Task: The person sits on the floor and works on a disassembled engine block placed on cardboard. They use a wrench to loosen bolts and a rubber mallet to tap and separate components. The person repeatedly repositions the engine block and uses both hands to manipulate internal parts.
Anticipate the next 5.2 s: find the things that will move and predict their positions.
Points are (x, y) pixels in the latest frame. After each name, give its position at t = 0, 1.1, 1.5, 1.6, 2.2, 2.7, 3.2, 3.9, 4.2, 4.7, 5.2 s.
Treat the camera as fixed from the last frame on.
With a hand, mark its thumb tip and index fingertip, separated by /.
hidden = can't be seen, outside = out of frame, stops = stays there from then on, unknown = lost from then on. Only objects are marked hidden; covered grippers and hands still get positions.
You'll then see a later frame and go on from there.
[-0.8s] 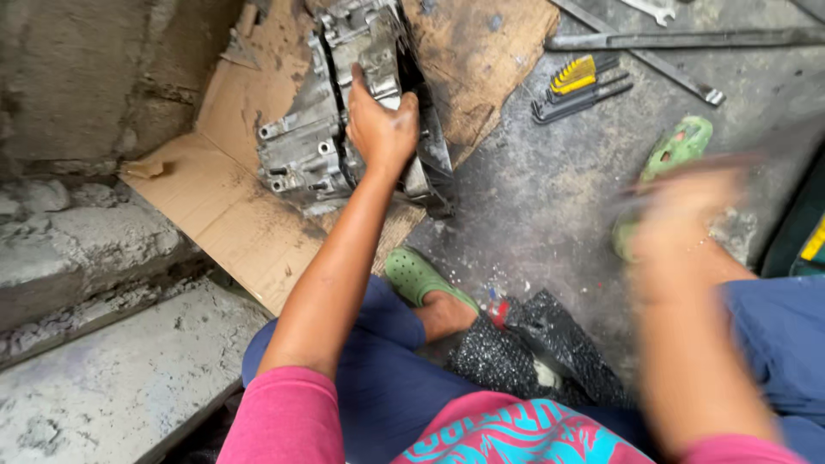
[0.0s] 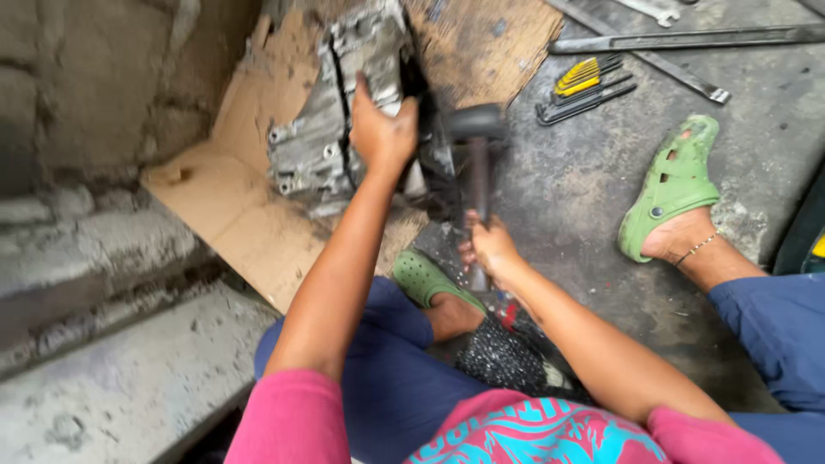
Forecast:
black rubber mallet: (478, 161) (522, 150) (539, 145) (643, 128) (497, 151) (629, 134) outside (761, 86) (783, 90) (823, 97) (479, 183)
right hand: (527, 191)/(516, 198) (687, 163)/(697, 148) (533, 219)/(538, 197) (627, 204)/(634, 181) (513, 201)/(505, 214) (735, 152)/(716, 161) (723, 179)/(704, 198) (702, 160)/(688, 173) (744, 153)/(735, 157) (738, 171)/(730, 173) (494, 206)/(499, 202)

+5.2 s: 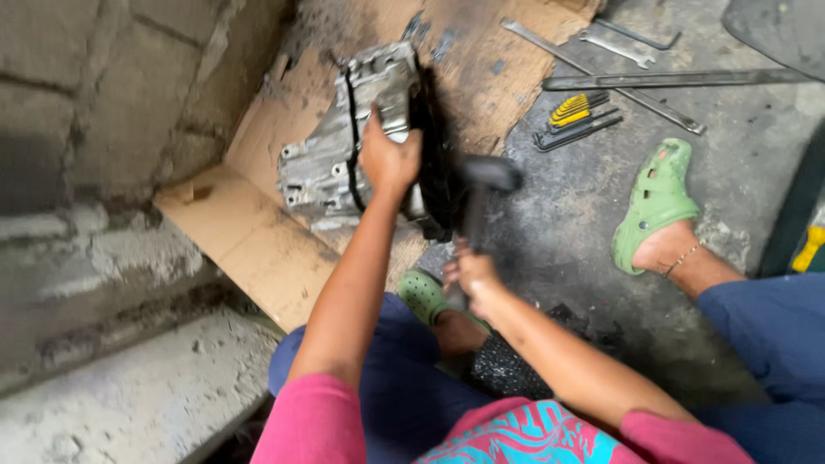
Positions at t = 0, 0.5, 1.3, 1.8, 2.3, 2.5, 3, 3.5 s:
grey metal engine block: (363, 142) (361, 145) (364, 149) (384, 140) (386, 141) (381, 145) (382, 143) (388, 137)
black rubber mallet: (480, 204) (547, 156) (760, 3) (562, 148) (566, 164) stops
dark green plastic tray: (802, 219) (802, 219) (802, 219) (802, 219) outside outside outside outside
left hand: (417, 131)/(370, 102) (421, 134)/(373, 104) (423, 123)/(375, 95) (403, 138)/(367, 107) (401, 130)/(366, 101) (405, 128)/(369, 100) (402, 135)/(366, 105) (386, 151)/(360, 115)
right hand: (492, 226)/(496, 224) (698, 185)/(712, 177) (730, 31)/(774, 10) (597, 201)/(614, 183) (785, 207)/(809, 198) (721, 226)/(732, 209) (750, 241)/(763, 231) (734, 248)/(749, 236)

